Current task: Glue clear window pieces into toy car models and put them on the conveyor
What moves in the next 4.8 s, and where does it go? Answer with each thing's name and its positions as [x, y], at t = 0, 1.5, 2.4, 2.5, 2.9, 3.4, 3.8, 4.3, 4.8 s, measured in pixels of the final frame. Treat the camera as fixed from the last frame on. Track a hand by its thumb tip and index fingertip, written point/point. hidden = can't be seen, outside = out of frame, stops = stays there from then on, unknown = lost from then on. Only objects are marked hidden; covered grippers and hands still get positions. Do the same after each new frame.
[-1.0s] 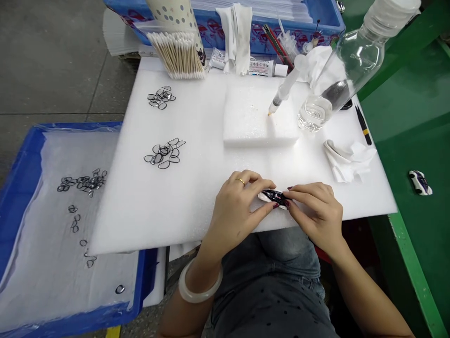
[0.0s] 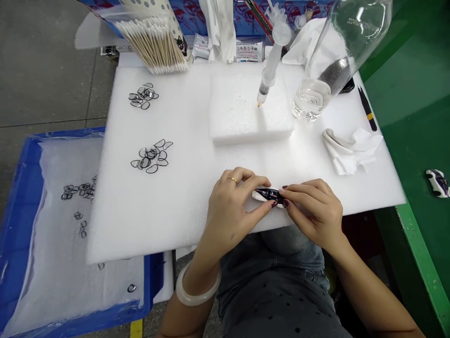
black and white toy car: [269, 196] outside stops
black and white toy car: [437, 183] [420, 167] [252, 201] [265, 205] [271, 213] [275, 199] stops
glue syringe: [271, 66] [271, 66] [271, 66] [271, 66] [303, 73] [315, 128] [329, 187] [336, 186] [342, 188]
left hand: [269, 197]/[268, 187] [257, 192]/[259, 183] [259, 189]/[252, 170] [270, 201]/[266, 179] [280, 220]/[280, 194] [282, 198]/[279, 191] stops
right hand: [288, 199]/[280, 193] [401, 175]/[423, 157] [272, 177]/[259, 173] [272, 131]/[270, 115] [273, 88]/[264, 96] unknown

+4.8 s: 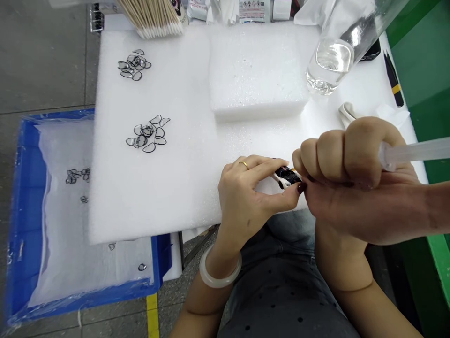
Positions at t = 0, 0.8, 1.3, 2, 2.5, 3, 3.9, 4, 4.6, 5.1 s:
black and white toy car: [287, 177] [288, 178] [285, 192] [279, 174] stops
white wiping cloth: [375, 115] [375, 115] [375, 115] hidden hidden [434, 59] [399, 85] [424, 70] hidden [258, 194]
glue syringe: [385, 156] [339, 61] [316, 13] stops
clear plastic bottle with white cap: [355, 26] [355, 26] [355, 26] [355, 26] [358, 32] [426, 52] [408, 68] [387, 68] outside outside
clear black-rimmed window piece: hidden hidden hidden hidden hidden hidden [224, 142] [241, 149] [250, 190] [237, 197]
left hand: [296, 180]/[290, 171] [297, 182]/[289, 169] [284, 198]/[287, 173] [142, 144]/[151, 134] [143, 141]/[157, 143] [160, 148]/[198, 144] [227, 147]/[223, 144] [250, 159]/[241, 150] [238, 197]/[250, 181] [242, 200]/[249, 184]

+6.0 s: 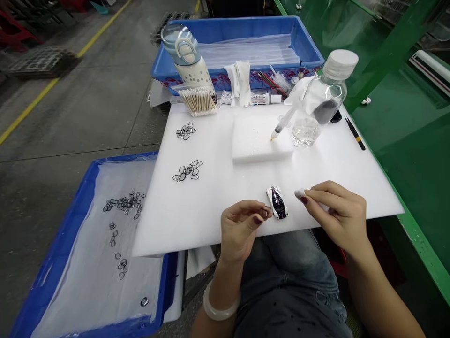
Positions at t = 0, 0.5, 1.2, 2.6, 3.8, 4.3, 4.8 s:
black and white toy car: [277, 203] [276, 200] [276, 201] [276, 201] [272, 204] [306, 187] [433, 229]
white wiping cloth: [302, 195] [288, 200] [294, 203] [295, 204] [323, 171] [320, 178] [320, 178]
clear black-rimmed window piece: [268, 209] [280, 203] [275, 200] hidden hidden hidden hidden
left hand: [264, 216]/[262, 207] [281, 207]/[281, 201] [273, 206]/[275, 198] [266, 205]/[276, 191] [259, 203]/[271, 188] [256, 202]/[266, 191] [262, 203]/[268, 193]
right hand: [305, 197]/[299, 195] [288, 200]/[285, 200] [286, 201]/[286, 202] [279, 205]/[286, 204] [313, 175]/[314, 164] [309, 194]/[316, 163] [404, 173]/[434, 164]

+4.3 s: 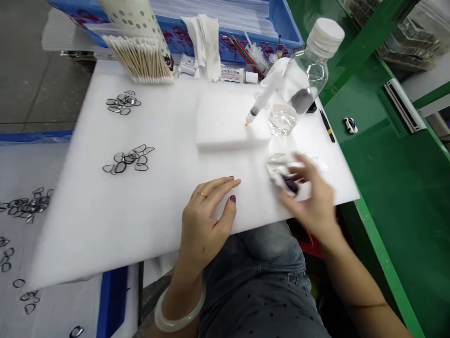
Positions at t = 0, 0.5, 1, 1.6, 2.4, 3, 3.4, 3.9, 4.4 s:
black and white toy car: [285, 178] [390, 214] [390, 214] [390, 214] hidden hidden hidden hidden hidden
black and white toy car: [350, 125] [350, 125] [362, 124] [232, 197] [240, 196] stops
glue syringe: [264, 99] [264, 99] [264, 99] [263, 103] [288, 160] [283, 161] [285, 160] [290, 160] [287, 165]
left hand: [230, 197]/[241, 183] [237, 197]/[244, 186] [241, 198]/[247, 187] [244, 207]/[249, 196] [255, 200]/[245, 184] stops
right hand: [286, 186]/[295, 153] [361, 164]/[383, 157] [345, 134]/[357, 123] [259, 122]/[265, 103] [327, 125]/[275, 184] [311, 118]/[292, 170] [311, 119]/[293, 169] [317, 119]/[295, 172] [320, 116]/[298, 178]

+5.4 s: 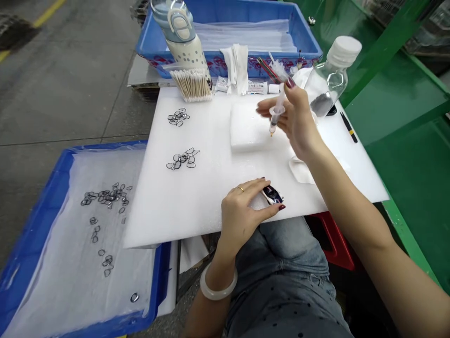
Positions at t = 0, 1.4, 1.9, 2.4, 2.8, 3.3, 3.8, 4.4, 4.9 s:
white wiping cloth: [301, 170] [355, 155] [347, 165] [339, 176] [332, 185] [353, 180] [341, 195] [278, 190] [286, 185]
clear black-rimmed window piece: hidden hidden [215, 180] [234, 184] [236, 183] [238, 186] [257, 189] [262, 195] [262, 198]
left hand: [281, 203]/[273, 183] [196, 162]/[205, 157] [205, 179]/[213, 177] [235, 184]/[233, 178] [235, 181]/[235, 184] [236, 184]/[236, 188] [257, 192]/[257, 187] [261, 197]/[262, 190] [263, 199]/[261, 193]
right hand: [295, 64]/[268, 100] [367, 139]/[364, 142] unknown

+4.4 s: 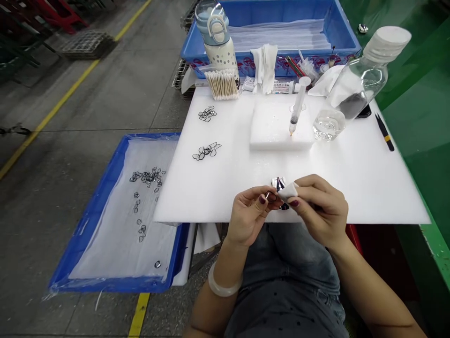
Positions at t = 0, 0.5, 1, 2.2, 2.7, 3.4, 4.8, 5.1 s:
white wiping cloth: [288, 192] [298, 188] [283, 200] [297, 193] [303, 194] [294, 191] [300, 195] [300, 194]
clear black-rimmed window piece: [273, 195] [272, 197] [274, 198] [271, 196] [277, 199] [280, 189] [279, 190] hidden
left hand: [271, 197]/[273, 191] [273, 199]/[272, 193] [278, 198]/[274, 192] [273, 197]/[270, 193] [276, 203]/[278, 195] [282, 198]/[279, 186] [277, 198]/[278, 185] [284, 208]/[285, 177]
right hand: [290, 198]/[284, 198] [297, 196]/[296, 197] [288, 205]/[288, 209] [302, 198]/[300, 201] [307, 196]/[301, 195] [292, 194]/[291, 194] stops

